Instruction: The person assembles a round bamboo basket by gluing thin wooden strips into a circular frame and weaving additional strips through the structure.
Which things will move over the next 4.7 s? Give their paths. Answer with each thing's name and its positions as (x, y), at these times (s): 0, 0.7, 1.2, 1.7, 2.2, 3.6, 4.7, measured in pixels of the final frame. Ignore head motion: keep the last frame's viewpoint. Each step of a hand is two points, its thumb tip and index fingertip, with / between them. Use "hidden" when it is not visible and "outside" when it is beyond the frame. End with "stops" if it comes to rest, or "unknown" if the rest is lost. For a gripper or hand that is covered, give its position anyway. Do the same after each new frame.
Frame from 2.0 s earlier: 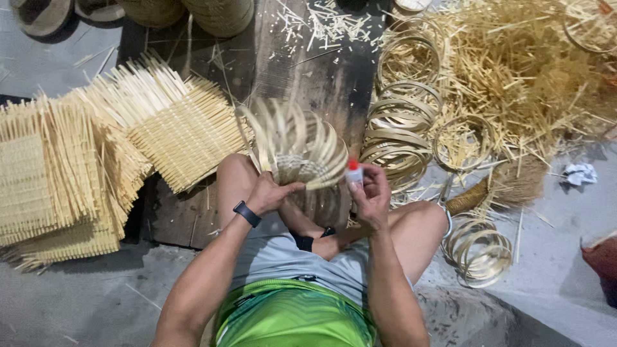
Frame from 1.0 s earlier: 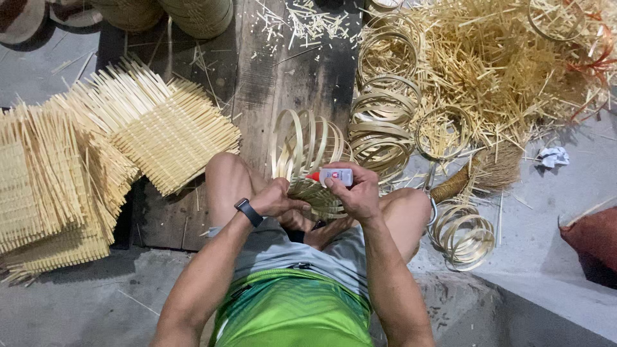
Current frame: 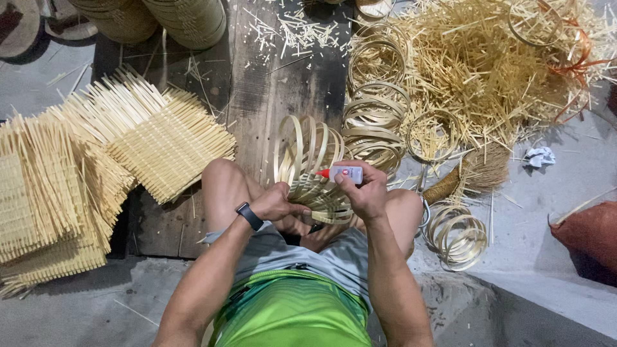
small glue bottle with red cap: (343, 174) (351, 175) (350, 176) (338, 180) (351, 179) (363, 180) (358, 184)
left hand: (307, 211)/(297, 206) (307, 211)/(306, 204) (309, 212)/(304, 208) (308, 213)/(301, 207) (310, 212)/(312, 200) (307, 208)/(312, 193) (308, 206)/(311, 189)
right hand: (339, 176)/(338, 167) (348, 175)/(344, 169) (348, 177)/(343, 170) (333, 181)/(332, 173) (347, 181)/(345, 174) (362, 181)/(358, 175) (353, 185)/(353, 179)

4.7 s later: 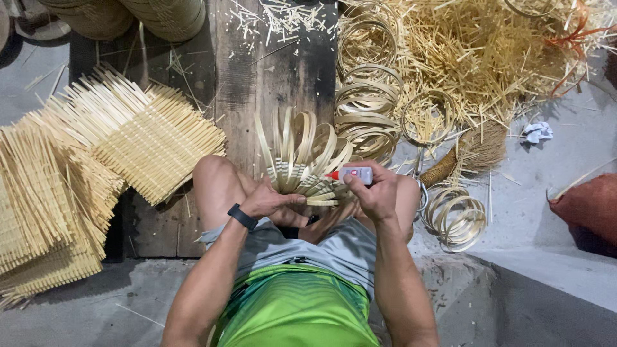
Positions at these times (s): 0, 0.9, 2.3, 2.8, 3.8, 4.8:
small glue bottle with red cap: (353, 175) (357, 175) (362, 178) (366, 179) (356, 182) (301, 181)
bunch of bamboo rings: (303, 159) (300, 158) (297, 156) (292, 151) (288, 147) (257, 120)
left hand: (302, 200)/(305, 182) (301, 199)/(304, 183) (297, 195)/(296, 178) (294, 189)/(294, 174) (290, 184)/(289, 175) (262, 155)/(264, 143)
right hand: (348, 177)/(347, 170) (352, 176)/(353, 167) (356, 179)/(357, 170) (364, 180)/(363, 169) (351, 184)/(351, 175) (306, 182)/(309, 174)

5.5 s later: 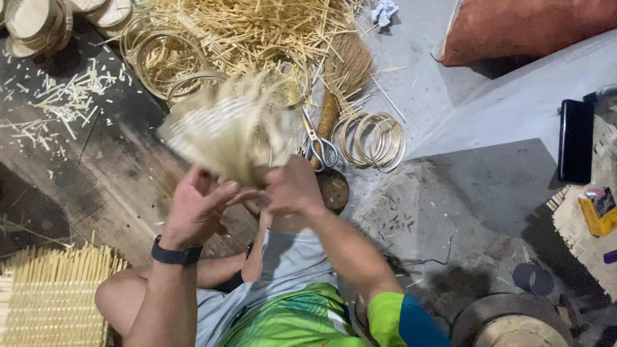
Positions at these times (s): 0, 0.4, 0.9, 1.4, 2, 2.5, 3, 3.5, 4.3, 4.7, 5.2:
bunch of bamboo rings: (234, 130) (410, 134) (394, 138) (392, 144) stops
bunch of bamboo rings: (221, 144) (221, 144) (221, 144) (221, 144) (214, 137) (127, 203) (75, 271) (82, 271) (99, 266) (91, 262) (100, 264)
left hand: (233, 184)/(230, 159) (174, 225)/(171, 213) (167, 249)/(160, 243) (147, 285)/(140, 276) (134, 292)/(132, 283) (115, 271)/(133, 246) (123, 296)/(124, 271) (142, 289)/(138, 270) (157, 278)/(154, 270) (98, 314)/(99, 305) (5, 334)/(41, 302)
right hand: (247, 189)/(255, 188) (374, 144)/(382, 133) (362, 143)/(373, 131) (214, 136)/(245, 144) (207, 149)/(223, 148) (157, 252)/(155, 244) (149, 287)/(134, 264) (146, 249)/(144, 243) (142, 244)/(154, 243) (172, 210)/(166, 213) (147, 285)/(139, 266)

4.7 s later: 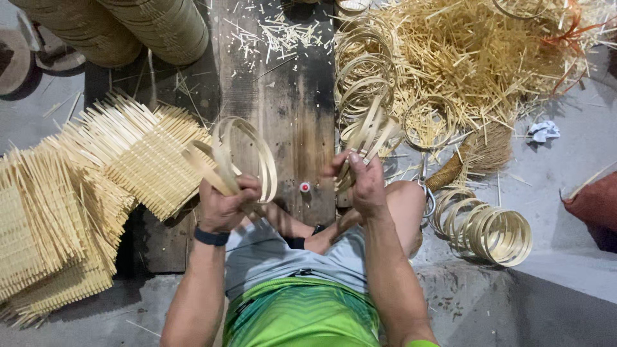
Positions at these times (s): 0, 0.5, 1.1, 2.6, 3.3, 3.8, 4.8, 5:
bunch of bamboo rings: (289, 154) (291, 159) (307, 155) (313, 174) (391, 176) (357, 148) (348, 157) (313, 165)
left hand: (256, 191)/(258, 186) (221, 160)/(247, 156) (207, 175)/(229, 194) (234, 160)/(229, 158) (196, 150)/(219, 149) (211, 165)/(239, 167) (192, 159)/(210, 166) (202, 154)/(224, 160)
right hand: (353, 158)/(344, 157) (285, 198)/(287, 181) (306, 155)/(300, 155) (302, 203)/(291, 190) (328, 186)/(335, 187) (325, 161)/(312, 159) (302, 184)/(302, 184) (278, 211)/(279, 195)

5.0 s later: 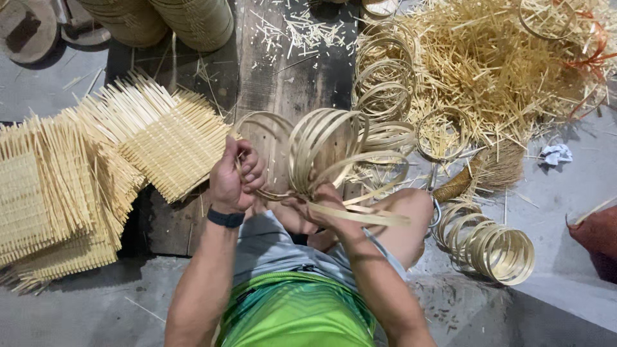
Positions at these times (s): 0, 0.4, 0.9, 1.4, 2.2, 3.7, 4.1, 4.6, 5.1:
bunch of bamboo rings: (333, 162) (331, 158) (326, 154) (351, 154) (341, 150) (304, 154) (297, 154) (295, 155) (286, 151)
left hand: (224, 140)/(245, 148) (257, 154)/(271, 159) (232, 139)/(251, 132) (202, 151)/(230, 187) (247, 154)/(228, 150) (300, 190)/(310, 193) (307, 194)/(311, 190) (303, 192)/(306, 182) (298, 187)/(295, 175)
right hand: (291, 205)/(293, 188) (301, 187)/(302, 186) (293, 193)/(293, 183) (338, 168)/(333, 158) (326, 176)/(326, 166) (310, 175)/(310, 165) (310, 174)/(308, 166) (309, 174)/(306, 168) (307, 175)/(306, 175)

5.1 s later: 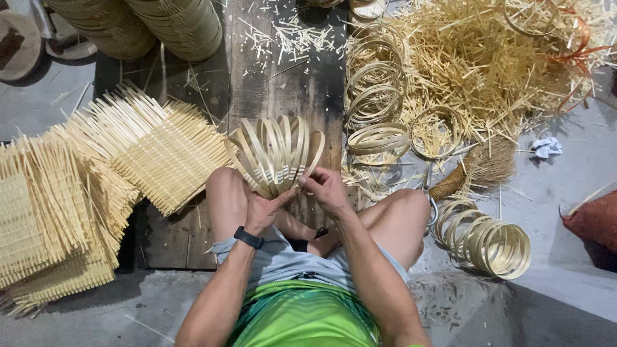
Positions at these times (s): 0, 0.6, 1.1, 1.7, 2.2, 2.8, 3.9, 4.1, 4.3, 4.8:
small glue bottle with red cap: hidden (312, 191) (339, 174) (335, 180) (333, 181) (339, 179) (346, 181) (346, 181) (355, 179) (351, 182)
bunch of bamboo rings: (278, 156) (272, 152) (284, 146) (305, 151) (306, 157) (309, 157) (314, 157) stops
left hand: (292, 192)/(288, 180) (281, 187)/(281, 180) (288, 185)/(287, 183) (306, 200)/(307, 189) (301, 205)/(304, 195) (305, 205)/(309, 192) (309, 204)/(311, 196) (310, 204)/(311, 196) (309, 202)/(312, 195) (310, 200)/(313, 190)
right hand: (300, 179)/(299, 180) (307, 196)/(313, 179) (336, 183)/(346, 166) (332, 184)/(330, 172) (329, 184)/(329, 173) (334, 182)/(333, 171) (342, 182)/(340, 174) (342, 184)/(340, 174) (354, 182)/(348, 173) (347, 183)/(345, 175)

